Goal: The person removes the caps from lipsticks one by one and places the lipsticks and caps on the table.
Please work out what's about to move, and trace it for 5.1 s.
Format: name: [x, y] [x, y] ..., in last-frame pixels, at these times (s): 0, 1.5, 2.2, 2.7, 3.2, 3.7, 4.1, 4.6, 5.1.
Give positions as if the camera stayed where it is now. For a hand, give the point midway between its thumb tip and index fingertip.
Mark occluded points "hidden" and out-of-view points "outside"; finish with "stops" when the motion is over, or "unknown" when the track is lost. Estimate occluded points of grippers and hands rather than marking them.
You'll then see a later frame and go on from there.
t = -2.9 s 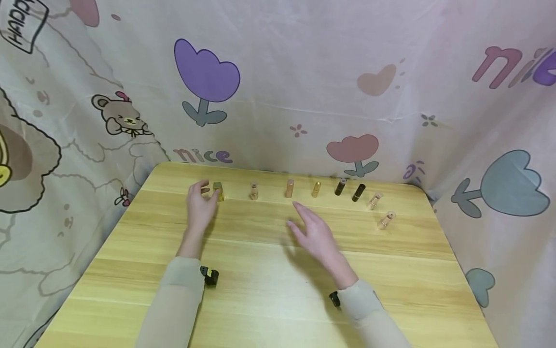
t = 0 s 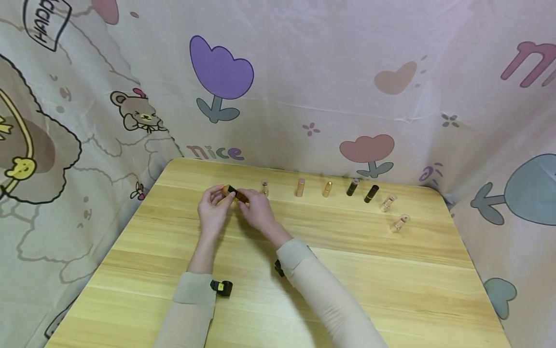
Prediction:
square gold lipstick cap: [228, 190] [231, 192] [232, 191] [230, 190] [228, 192] [192, 178] [209, 182] [218, 193] [215, 204]
left hand: [220, 190] [223, 192] [222, 189] [224, 190] [222, 191] [190, 180] [202, 183] [211, 193] [209, 205]
right hand: [230, 196] [234, 198] [233, 198] [233, 198] [230, 199] [243, 204] [239, 198] [236, 204] [235, 209]

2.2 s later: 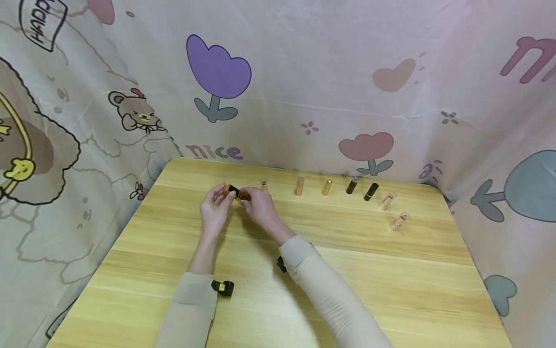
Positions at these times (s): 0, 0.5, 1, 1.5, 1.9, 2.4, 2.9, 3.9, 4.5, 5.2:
square gold lipstick cap: [231, 190] [229, 190] [227, 191] [191, 178] [208, 182] [217, 193] [214, 203] stops
square gold lipstick body: [244, 195] [243, 196] [241, 197] [249, 198] [246, 193] [241, 200] [239, 205] stops
left hand: [221, 189] [223, 189] [221, 190] [188, 180] [201, 182] [210, 193] [208, 204] [206, 199] [222, 179] [255, 175]
right hand: [232, 197] [232, 198] [229, 199] [242, 203] [238, 197] [235, 203] [234, 208] [233, 201] [254, 186] [283, 190]

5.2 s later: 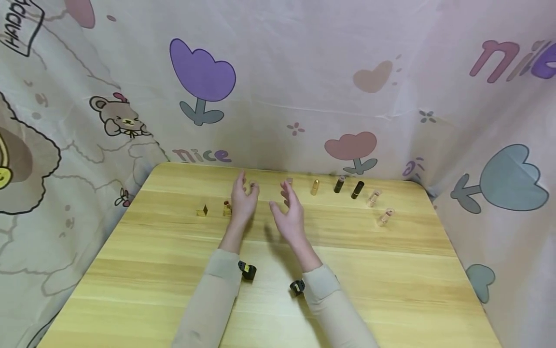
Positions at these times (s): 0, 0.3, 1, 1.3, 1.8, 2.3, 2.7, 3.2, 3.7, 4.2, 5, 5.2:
clear lipstick cap: hidden hidden [253, 188] [256, 189] [258, 189] [259, 189] [257, 187] [246, 181] [252, 194] [254, 206] [252, 211] [252, 211]
shiny champagne lipstick body: hidden hidden hidden [260, 197] [267, 195] [269, 196] [269, 195] [272, 191] [276, 194] [276, 205] [273, 210] [272, 210]
left hand: [243, 177] [247, 181] [249, 184] [250, 184] [250, 184] [250, 185] [248, 183] [237, 176] [246, 192] [250, 207] stops
right hand: [272, 191] [274, 192] [263, 190] [261, 192] [260, 194] [258, 196] [260, 197] [263, 193] [266, 196] [268, 209] [266, 216] [267, 216]

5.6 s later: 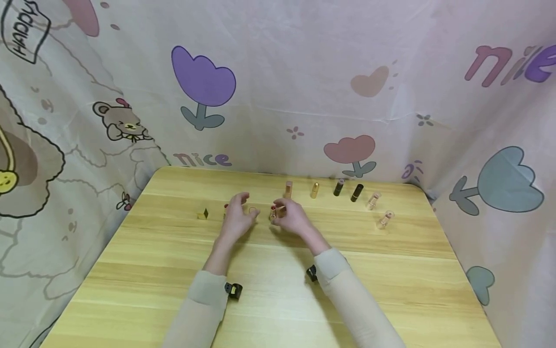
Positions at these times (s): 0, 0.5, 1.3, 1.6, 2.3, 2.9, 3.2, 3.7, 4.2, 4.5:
rose gold lipstick cap: [288, 187] [288, 187] [288, 187] [289, 184] [289, 188] [296, 189] [298, 190] [300, 190] [300, 189] [289, 181]
rose gold lipstick body: [288, 195] [288, 195] hidden hidden hidden [306, 197] [309, 198] [313, 199] stops
left hand: [247, 203] [258, 188] [282, 181] [284, 182] [284, 185] [288, 185] [291, 186] [293, 186] [291, 184] [280, 176]
right hand: [267, 213] [285, 200] [308, 198] [307, 197] [297, 195] [296, 196] [298, 197] [301, 198] [303, 198] [309, 200]

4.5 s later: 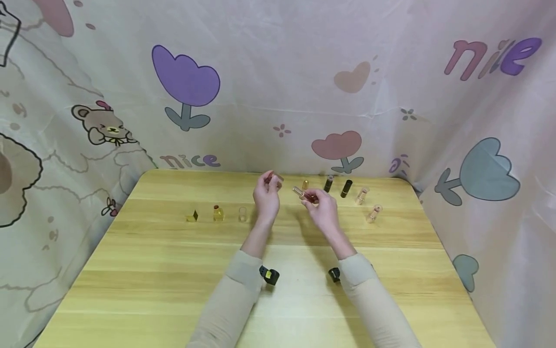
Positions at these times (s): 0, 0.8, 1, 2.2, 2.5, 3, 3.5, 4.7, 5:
rose gold lipstick cap: [277, 179] [287, 202] [289, 207] [289, 212] [289, 212] hidden hidden [289, 215] [289, 215]
rose gold lipstick body: [306, 196] [306, 202] [305, 207] [306, 213] stops
left hand: [269, 174] [286, 202] [287, 209] [286, 214] [287, 212] [290, 201] [292, 190] [296, 187] [296, 189]
right hand: [298, 198] [299, 206] [299, 210] [300, 217] [299, 211] [309, 187] [302, 185] stops

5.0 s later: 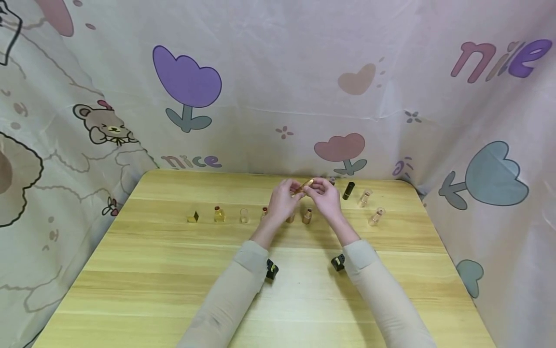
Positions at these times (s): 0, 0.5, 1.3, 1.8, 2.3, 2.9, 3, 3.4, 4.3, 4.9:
rounded gold lipstick cap: [309, 183] [310, 183] [325, 176] [319, 182] [316, 193] [309, 203] stops
round gold lipstick body: [299, 190] [299, 189] [297, 187] [295, 182] [295, 192] [293, 199] stops
left hand: [298, 191] [298, 191] [291, 191] [291, 184] [293, 193] [289, 202] [288, 202] [287, 205] [291, 184] [296, 186]
right hand: [303, 185] [303, 185] [319, 176] [313, 184] [310, 194] [304, 205] [304, 205] [304, 206] [314, 193] [331, 180]

